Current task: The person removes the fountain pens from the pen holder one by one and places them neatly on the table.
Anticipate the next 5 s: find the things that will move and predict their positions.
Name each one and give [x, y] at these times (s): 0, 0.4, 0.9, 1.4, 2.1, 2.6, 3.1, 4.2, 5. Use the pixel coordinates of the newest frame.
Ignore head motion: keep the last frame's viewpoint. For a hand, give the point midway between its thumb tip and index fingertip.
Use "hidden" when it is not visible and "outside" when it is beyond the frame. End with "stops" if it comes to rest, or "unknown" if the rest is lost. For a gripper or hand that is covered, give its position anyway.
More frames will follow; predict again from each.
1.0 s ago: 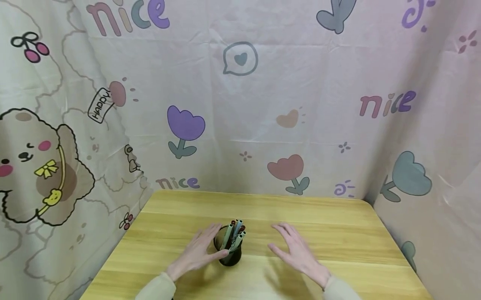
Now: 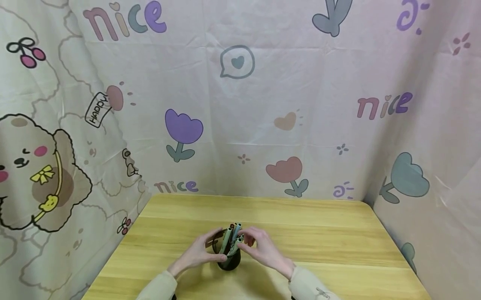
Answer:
pale green fountain pen: [234, 247] [233, 249] [233, 249] [235, 247] [242, 242] [249, 239] [258, 236] [274, 257] [273, 261]
right hand: [232, 244] [230, 246] [230, 247] [233, 245] [247, 236] [259, 233] [271, 231] [271, 246] [267, 252]

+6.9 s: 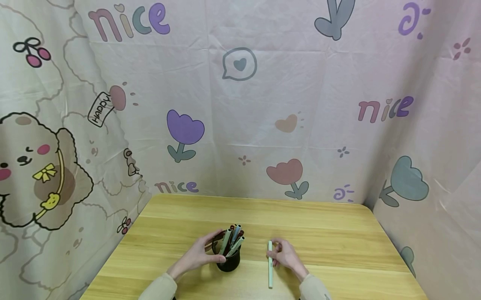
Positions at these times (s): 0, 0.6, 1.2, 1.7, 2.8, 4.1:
right hand: [265, 251] [264, 250] [264, 249] [265, 248] [235, 249] [236, 244]

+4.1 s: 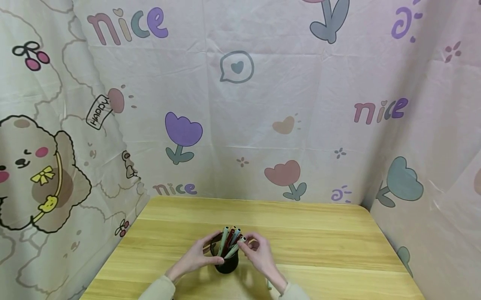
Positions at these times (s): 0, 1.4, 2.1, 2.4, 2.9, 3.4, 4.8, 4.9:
pale green fountain pen: [234, 248] [252, 239] [268, 240] [273, 246] [280, 256] [280, 264] [277, 268] [277, 268]
right hand: [234, 245] [260, 235] [276, 235] [281, 235] [280, 240] [277, 248] [272, 255] [271, 255]

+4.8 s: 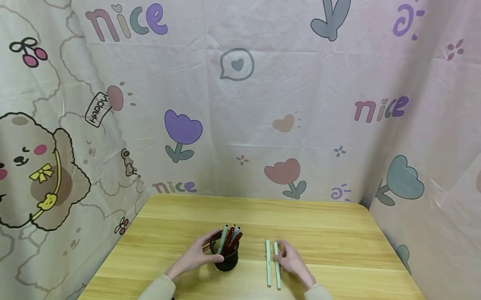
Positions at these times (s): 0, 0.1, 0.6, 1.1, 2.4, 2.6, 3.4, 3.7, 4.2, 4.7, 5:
right hand: [272, 253] [271, 253] [271, 252] [271, 252] [271, 251] [272, 250] [247, 242] [235, 243] stops

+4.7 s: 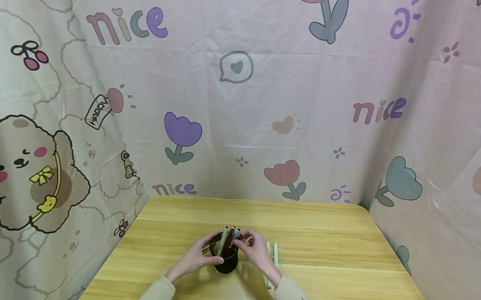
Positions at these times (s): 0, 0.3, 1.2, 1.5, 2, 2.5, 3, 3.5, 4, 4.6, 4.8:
dark red fountain pen: [233, 247] [235, 247] [241, 243] [247, 241] [259, 237] [268, 240] [278, 245] [282, 252] [285, 257] [285, 261] [286, 262]
right hand: [231, 243] [233, 242] [246, 239] [253, 237] [267, 233] [272, 232] [273, 235] [277, 242] [279, 247] [279, 252] [279, 254]

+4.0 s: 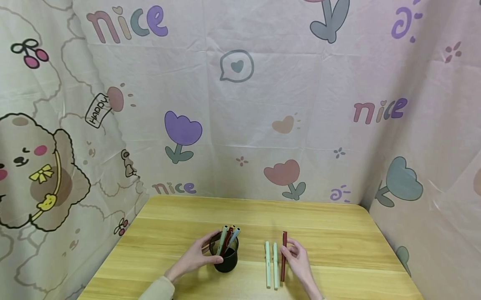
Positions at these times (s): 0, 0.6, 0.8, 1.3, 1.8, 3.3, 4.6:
right hand: [278, 247] [279, 252] [279, 253] [280, 256] [279, 257] [279, 256] [279, 249]

